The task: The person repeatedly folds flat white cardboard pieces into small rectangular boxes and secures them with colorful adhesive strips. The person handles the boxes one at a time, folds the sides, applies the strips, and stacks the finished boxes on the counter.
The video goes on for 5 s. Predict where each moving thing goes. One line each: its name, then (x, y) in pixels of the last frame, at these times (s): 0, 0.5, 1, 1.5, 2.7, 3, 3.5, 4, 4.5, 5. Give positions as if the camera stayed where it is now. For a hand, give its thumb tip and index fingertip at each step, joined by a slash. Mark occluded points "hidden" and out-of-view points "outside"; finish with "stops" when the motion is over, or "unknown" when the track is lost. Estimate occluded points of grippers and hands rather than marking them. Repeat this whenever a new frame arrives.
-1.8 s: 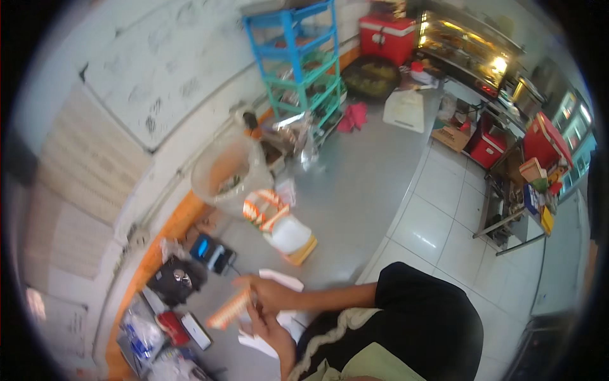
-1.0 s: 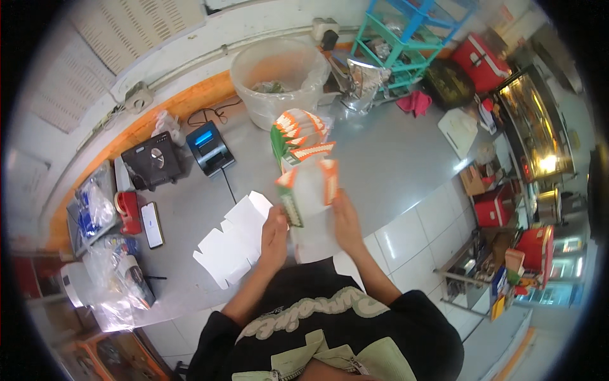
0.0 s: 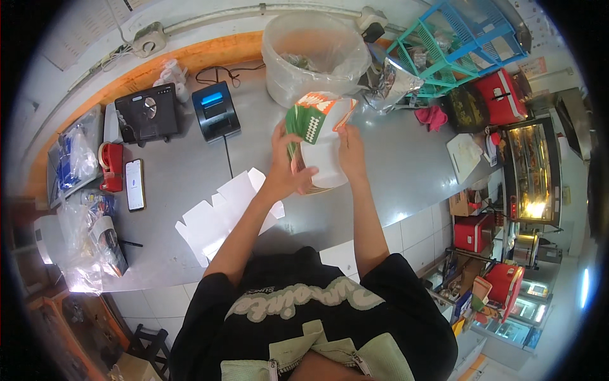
printed cardboard food box: (224, 217) (224, 217) (224, 217) (229, 218) (268, 216) (266, 219) (267, 220) (264, 220) (235, 216) (254, 207)
left hand: (315, 172)/(300, 129) (305, 167)/(314, 124) (308, 177)/(312, 135) (196, 246)/(187, 231) (255, 202)/(258, 179) (254, 199)/(254, 195) (262, 203)/(266, 202) (267, 212)/(266, 213) (202, 211)/(197, 187) (197, 194)/(193, 182)
right hand: (341, 129)/(338, 127) (339, 159)/(340, 120) (335, 167)/(336, 130) (283, 229)/(274, 216) (287, 192)/(284, 194) (290, 194)/(283, 193) (273, 205)/(271, 198) (274, 204)/(276, 197) (242, 196)/(243, 173) (207, 213)/(211, 188)

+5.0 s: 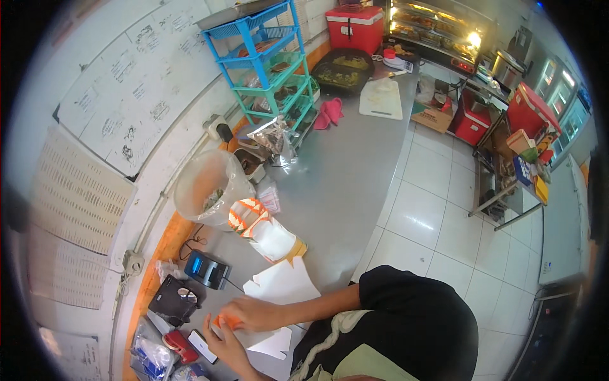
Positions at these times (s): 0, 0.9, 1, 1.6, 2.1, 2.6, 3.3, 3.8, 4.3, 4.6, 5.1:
printed cardboard food box: (266, 303) (227, 329) (226, 330) (229, 338) (235, 333) (290, 305) (287, 329) (272, 320) (286, 327) (282, 319) (278, 322)
left hand: (218, 321)/(213, 317) (220, 323)/(222, 320) (220, 321)/(225, 318) (228, 322)/(220, 320) (252, 316)/(265, 306) (272, 335)/(267, 334) (266, 322)/(266, 328) (259, 329)/(254, 329) (275, 304)/(266, 304) (271, 308)/(268, 307) (257, 306)/(258, 305)
right hand: (233, 327)/(223, 313) (227, 313)/(227, 311) (226, 314)/(223, 313) (244, 332)/(228, 317) (255, 300)/(241, 293) (273, 338)/(255, 333) (273, 324)/(269, 321) (273, 295)/(260, 289) (277, 294)/(274, 294) (276, 290)/(275, 294) (265, 296)/(261, 295)

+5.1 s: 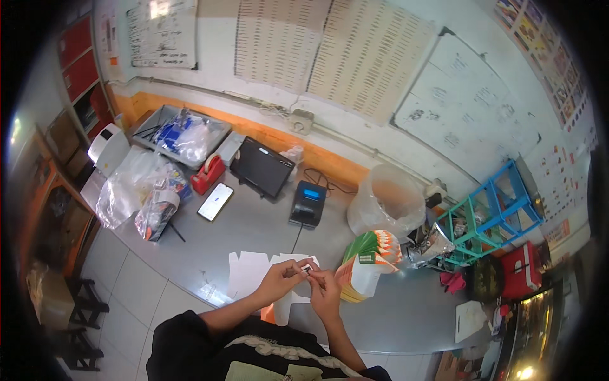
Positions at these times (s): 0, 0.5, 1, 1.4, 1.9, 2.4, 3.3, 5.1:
printed cardboard food box: (288, 297) (281, 281) (294, 300) (288, 299) (301, 299) (301, 276) (308, 269) (285, 278)
left hand: (304, 275)/(304, 275) (280, 252)/(283, 245) (289, 278)/(290, 275) (279, 285)/(291, 277) (303, 270)/(301, 262) (311, 271)/(309, 267) (308, 272)/(315, 264) (305, 285)/(305, 279)
right hand: (311, 279)/(312, 275) (308, 279)/(307, 273) (299, 275)/(299, 271) (292, 281)/(292, 280) (310, 276)/(311, 277) (318, 269)/(320, 269) (320, 264)/(323, 259) (323, 288)/(327, 283)

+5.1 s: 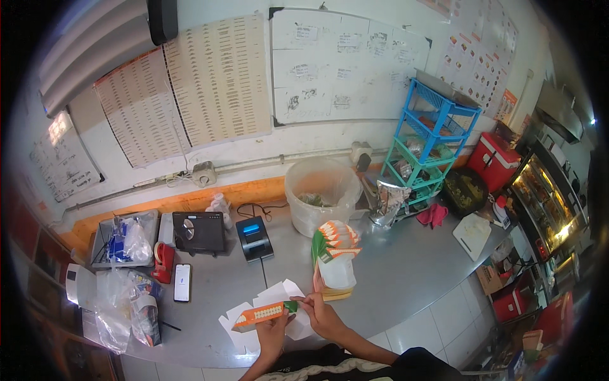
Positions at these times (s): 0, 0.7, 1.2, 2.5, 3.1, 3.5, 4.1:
printed cardboard food box: (266, 315) (268, 319) (268, 316) (276, 327) (307, 315) (319, 291) (344, 247)
left hand: (287, 311)/(286, 306) (298, 315)/(293, 304) (294, 317)/(289, 305) (294, 322)/(292, 309) (305, 330)/(308, 319) (302, 300)/(308, 303) (333, 239)/(330, 248)
right hand: (304, 305)/(304, 299) (304, 304)/(306, 305) (304, 300)/(305, 303) (294, 314)/(295, 312) (294, 311)/(303, 296) (328, 303)/(330, 287) (361, 245)/(357, 248)

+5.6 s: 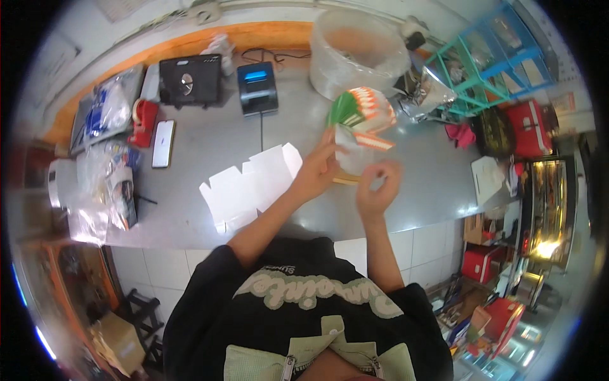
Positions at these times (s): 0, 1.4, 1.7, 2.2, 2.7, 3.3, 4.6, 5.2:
printed cardboard food box: (249, 187) (274, 207) (286, 202) (279, 200) (272, 187) (269, 201) (243, 179) (258, 184)
left hand: (326, 163)/(338, 146) (278, 185)/(279, 173) (279, 185)/(280, 179) (277, 179)/(276, 182) (247, 170)/(241, 151) (241, 168)/(240, 159) (261, 186)/(252, 178) (263, 193)/(264, 204)
right hand: (363, 167)/(371, 160) (303, 188)/(296, 185) (306, 181)/(299, 179) (286, 180)/(287, 172) (277, 166)/(282, 142) (265, 160)/(264, 157) (274, 183)/(272, 176) (287, 175)/(281, 160)

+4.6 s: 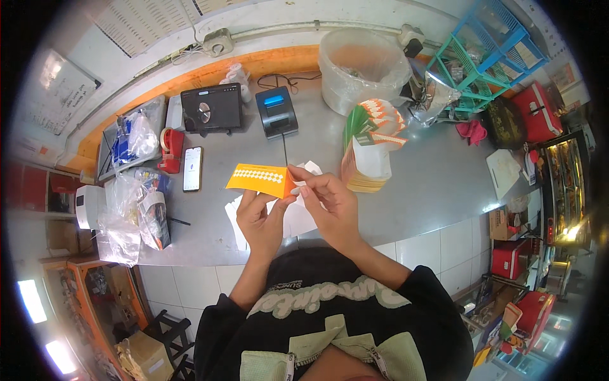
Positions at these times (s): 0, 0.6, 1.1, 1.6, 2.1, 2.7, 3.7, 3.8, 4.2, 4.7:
printed cardboard food box: (276, 190) (288, 197) (323, 185) (307, 250) (306, 222) (296, 222) (303, 210) (309, 215) (301, 220) (299, 220)
left hand: (292, 197)/(284, 190) (293, 204)/(295, 214) (277, 207)/(276, 193) (274, 236)/(271, 236) (298, 213)/(296, 207) (299, 204)/(295, 182) (294, 186)/(297, 183) (295, 184)/(299, 181) (301, 188)/(301, 185) (301, 196)/(298, 193)
right hand: (303, 193)/(301, 186) (314, 187)/(307, 174) (286, 262)/(275, 252) (311, 233)/(306, 228) (303, 213)/(307, 202) (318, 202)/(308, 191) (328, 182)/(316, 179) (322, 184)/(310, 178) (314, 193)/(310, 185) (314, 193)/(310, 187)

